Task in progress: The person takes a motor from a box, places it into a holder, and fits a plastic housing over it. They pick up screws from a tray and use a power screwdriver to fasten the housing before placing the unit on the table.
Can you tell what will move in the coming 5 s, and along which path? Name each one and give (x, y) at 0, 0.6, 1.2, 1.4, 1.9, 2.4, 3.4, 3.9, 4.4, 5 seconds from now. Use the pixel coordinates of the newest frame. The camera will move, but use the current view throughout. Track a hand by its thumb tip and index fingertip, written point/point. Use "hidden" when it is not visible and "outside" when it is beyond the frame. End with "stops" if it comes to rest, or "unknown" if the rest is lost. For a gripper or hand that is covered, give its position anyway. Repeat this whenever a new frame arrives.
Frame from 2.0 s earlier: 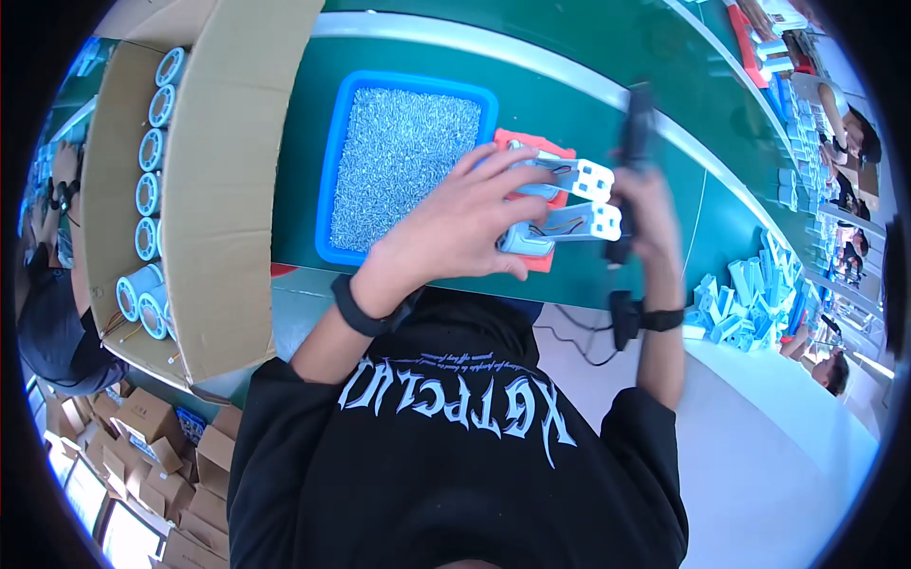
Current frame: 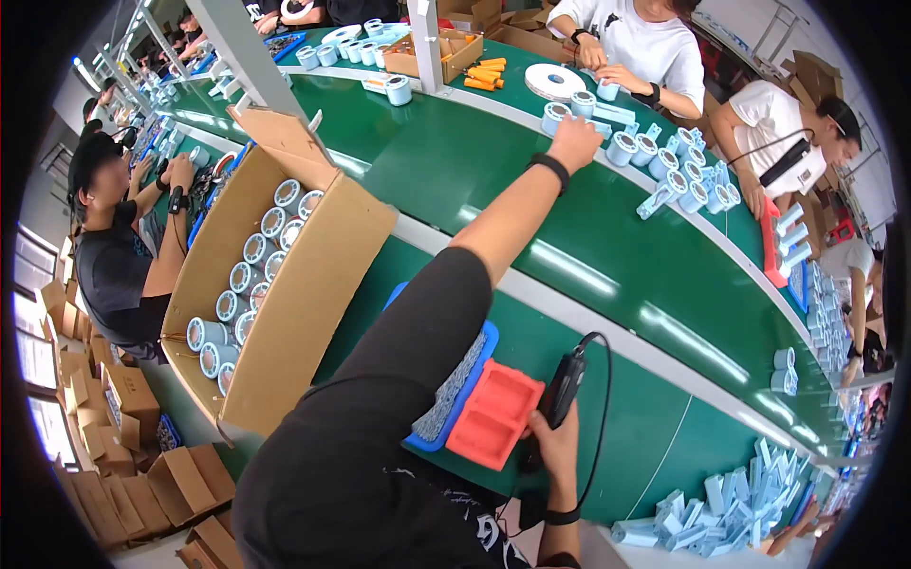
black power screwdriver: (559, 395) (625, 399) (614, 401) stops
light blue cylindrical motor: (225, 348) (225, 348) (225, 348) (251, 331) (184, 397) (550, 428) (504, 398) (508, 408) stops
light blue cylindrical motor: (204, 334) (204, 334) (204, 334) (207, 331) (116, 338) (466, 483) (488, 436) stops
long light blue plastic housing: hidden hidden hidden hidden hidden hidden hidden hidden (677, 498) (668, 445)
long light blue plastic housing: hidden hidden hidden hidden hidden hidden hidden hidden (631, 499) (634, 444)
left hand: (591, 139)/(592, 135) (243, 497)/(248, 466) (220, 325)/(228, 283) (209, 351)/(221, 309) (137, 354)/(130, 302) (471, 470)/(490, 448) (467, 453)/(482, 429) (462, 441)/(482, 416) (463, 444)/(484, 416) (455, 437)/(481, 416)
right hand: (532, 409)/(549, 399) (620, 384)/(644, 377) (267, 341)/(243, 304) (274, 336)/(263, 294) (278, 389)/(228, 279) (551, 432)/(566, 387) (502, 407)/(514, 367) (669, 472)/(698, 476) (658, 482)/(686, 492) (655, 436)/(679, 425)

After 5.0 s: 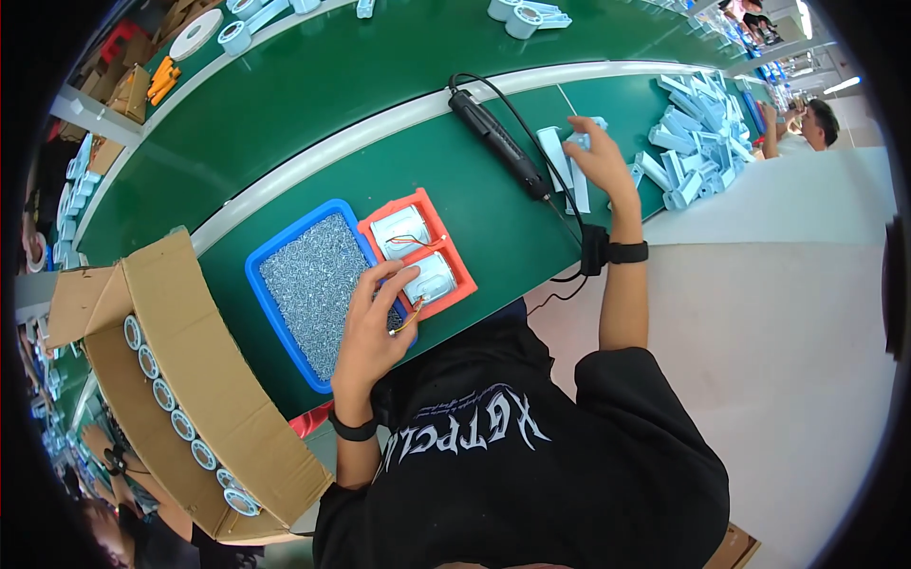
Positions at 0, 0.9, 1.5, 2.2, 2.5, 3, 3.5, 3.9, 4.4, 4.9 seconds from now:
light blue cylindrical motor: (400, 232) (400, 232) (400, 232) (400, 232) (400, 232) (395, 236) (390, 240) stops
long light blue plastic housing: (584, 137) (481, 208) (421, 198) (411, 199) (408, 194) (407, 206) (405, 220) (401, 247) (368, 238) (367, 253)
left hand: (417, 311)/(408, 271) (416, 249)/(422, 236) (400, 231)/(403, 223) (398, 237)/(396, 229) (400, 238)/(400, 234) (410, 238)/(403, 231) (411, 251)/(405, 228) (409, 251)/(382, 215) (417, 250)/(386, 216) (420, 248)/(387, 211)
right hand: (564, 140)/(574, 115) (468, 216)/(467, 195) (457, 207)/(471, 142) (441, 214)/(465, 147) (440, 214)/(461, 144) (434, 230)/(457, 159) (427, 252)/(442, 184) (423, 249)/(403, 220) (418, 239)/(397, 215) (420, 237)/(396, 217)

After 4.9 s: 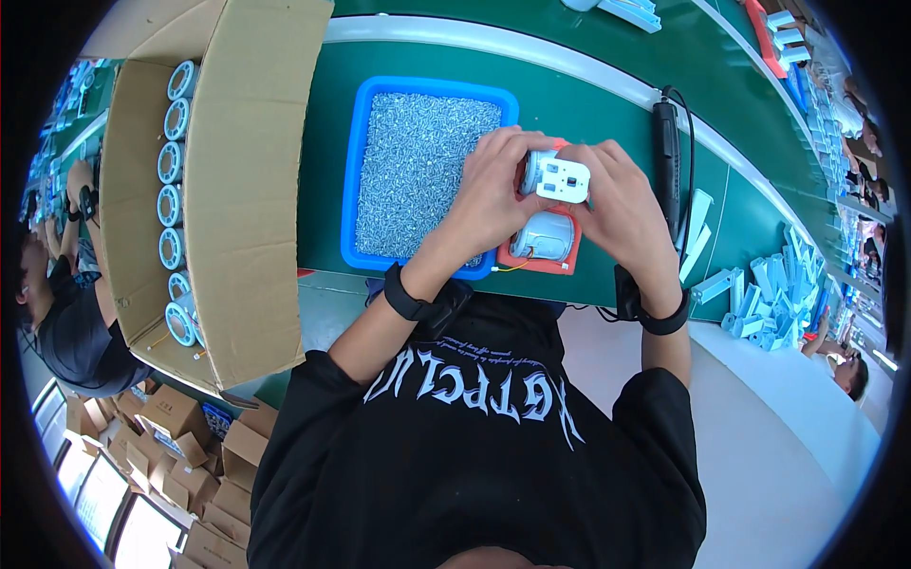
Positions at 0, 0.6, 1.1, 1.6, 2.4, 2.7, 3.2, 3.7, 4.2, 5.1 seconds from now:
long light blue plastic housing: (558, 178) (561, 175) (589, 186) stops
long light blue plastic housing: (712, 286) (712, 286) (722, 281) (732, 277) (628, 238) (644, 294) (612, 292) (571, 271) (573, 245) (556, 247)
left hand: (549, 198)/(551, 145) (541, 199)/(554, 148) (513, 197)/(528, 163) (517, 257)/(552, 245) (543, 252)/(556, 241) (550, 253)/(560, 242) (545, 257)/(555, 245) (520, 258)/(537, 220) (533, 257)/(543, 211) (541, 260)/(553, 211)
right hand: (566, 192)/(565, 158) (561, 195)/(556, 161) (707, 244)/(722, 235) (717, 285)/(727, 289) (598, 246)/(621, 214) (602, 303)/(650, 253) (564, 289)/(608, 252) (545, 271)/(557, 233) (556, 258)/(562, 224) (564, 256)/(561, 227)

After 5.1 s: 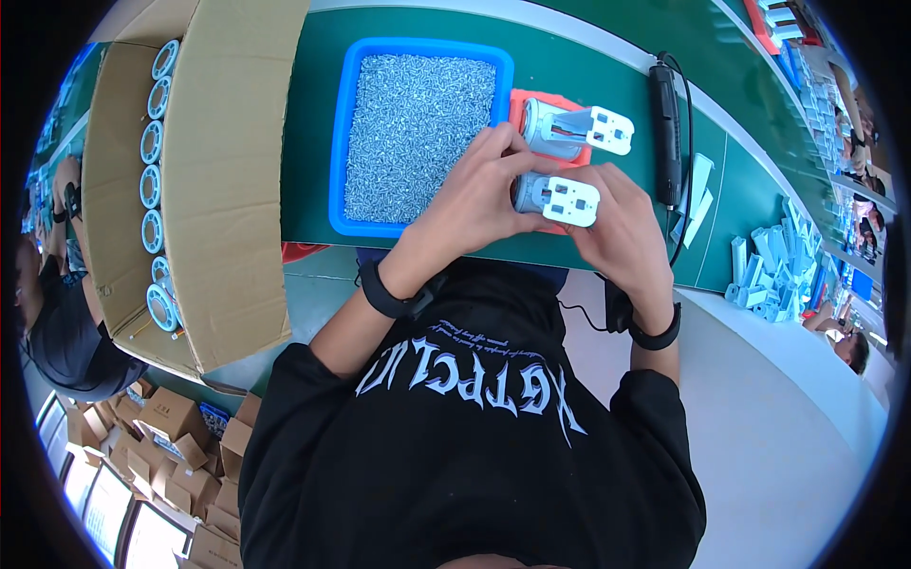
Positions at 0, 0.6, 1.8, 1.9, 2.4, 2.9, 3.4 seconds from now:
black power screwdriver: (665, 134) (665, 133) (840, 339) (836, 334) (812, 296) (809, 307) (805, 297)
long light blue plastic housing: (562, 199) (591, 215) stops
left hand: (542, 225)/(554, 172) (494, 201)/(492, 167) (511, 193)/(522, 182) (530, 200)/(540, 190) (550, 211)/(560, 201) (551, 199)/(571, 198) (551, 215)/(560, 205)
right hand: (567, 218)/(563, 185) (657, 154)/(684, 123) unknown

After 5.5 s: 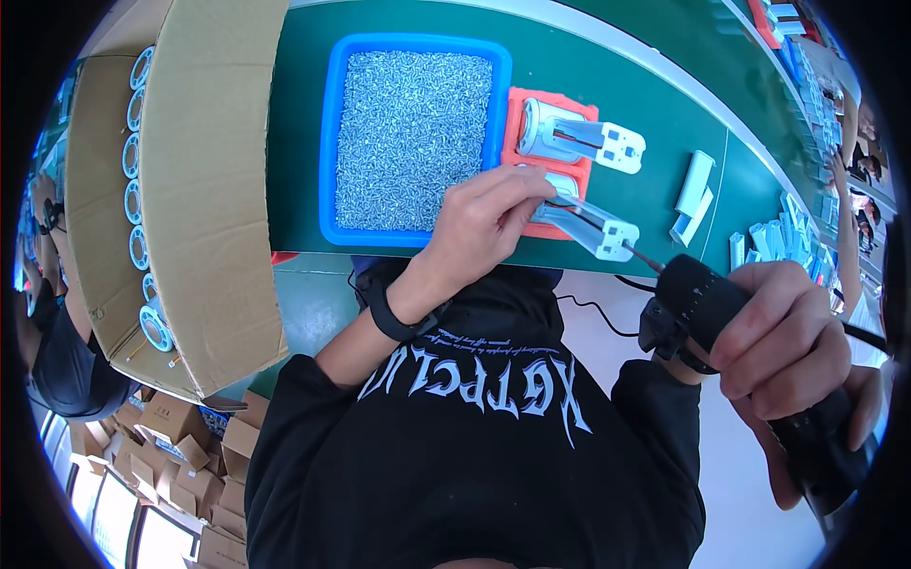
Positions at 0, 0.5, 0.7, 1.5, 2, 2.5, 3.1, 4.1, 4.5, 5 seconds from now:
black power screwdriver: (762, 363) (779, 330) (784, 331) (798, 333) (796, 317) (794, 316) (764, 342) (763, 332) (774, 307) (785, 299)
left hand: (533, 198)/(547, 189) (537, 200)/(546, 192) (543, 201)/(554, 192) (528, 200)/(540, 191) (541, 211)/(556, 203) (546, 214)/(560, 206) (465, 206)/(465, 197) (529, 203)/(533, 198) stops
right hand: (756, 507)/(832, 442) (786, 476)/(859, 376) (787, 471)/(853, 385) (812, 473)/(872, 399) (825, 442)/(868, 362) (822, 450)/(873, 365) (763, 501)/(844, 427) (774, 480)/(840, 402) (794, 456)/(851, 366) (814, 458)/(838, 371)

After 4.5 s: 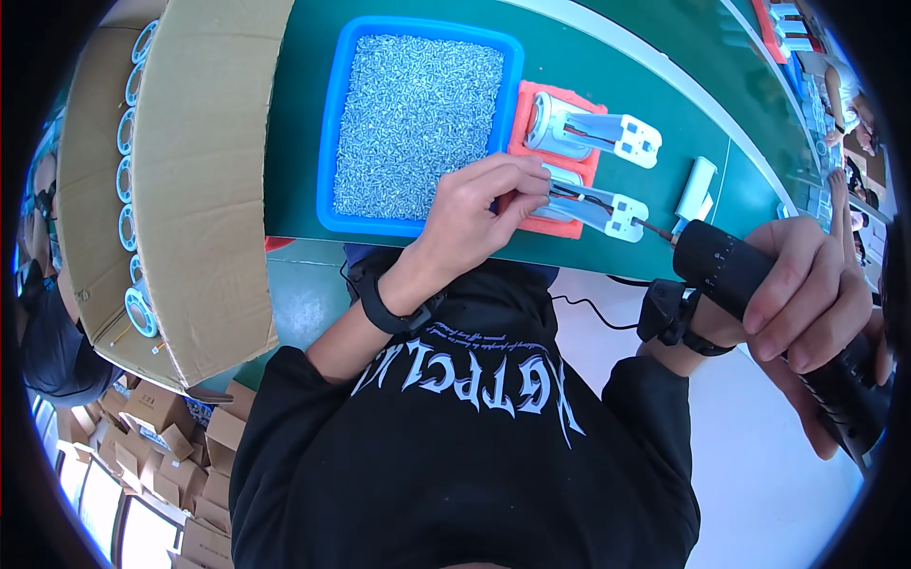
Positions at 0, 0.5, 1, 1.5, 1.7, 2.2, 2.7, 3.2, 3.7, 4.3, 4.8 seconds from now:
black power screwdriver: (783, 313) (793, 306) (807, 315) (802, 314) (794, 336) (794, 332) (804, 324) (806, 329) (775, 335) (763, 346) (796, 375)
left hand: (535, 200)/(537, 191) (537, 200)/(537, 191) (549, 206)/(551, 196) (548, 205)/(553, 196) (536, 200)/(540, 183) (536, 222)/(542, 197) (548, 215)/(553, 201) (548, 227)/(560, 201) (460, 192)/(462, 183) (536, 199)/(543, 187) (533, 199)/(543, 188)
right hand: (796, 461)/(857, 371) (815, 463)/(843, 377) (834, 441)/(866, 364) (834, 445)/(857, 372) (812, 467)/(832, 394) (812, 472)/(826, 394) (836, 447)/(838, 377) (831, 452)/(838, 388) (782, 467)/(803, 403) (760, 448)/(785, 416) (824, 476)/(836, 454)

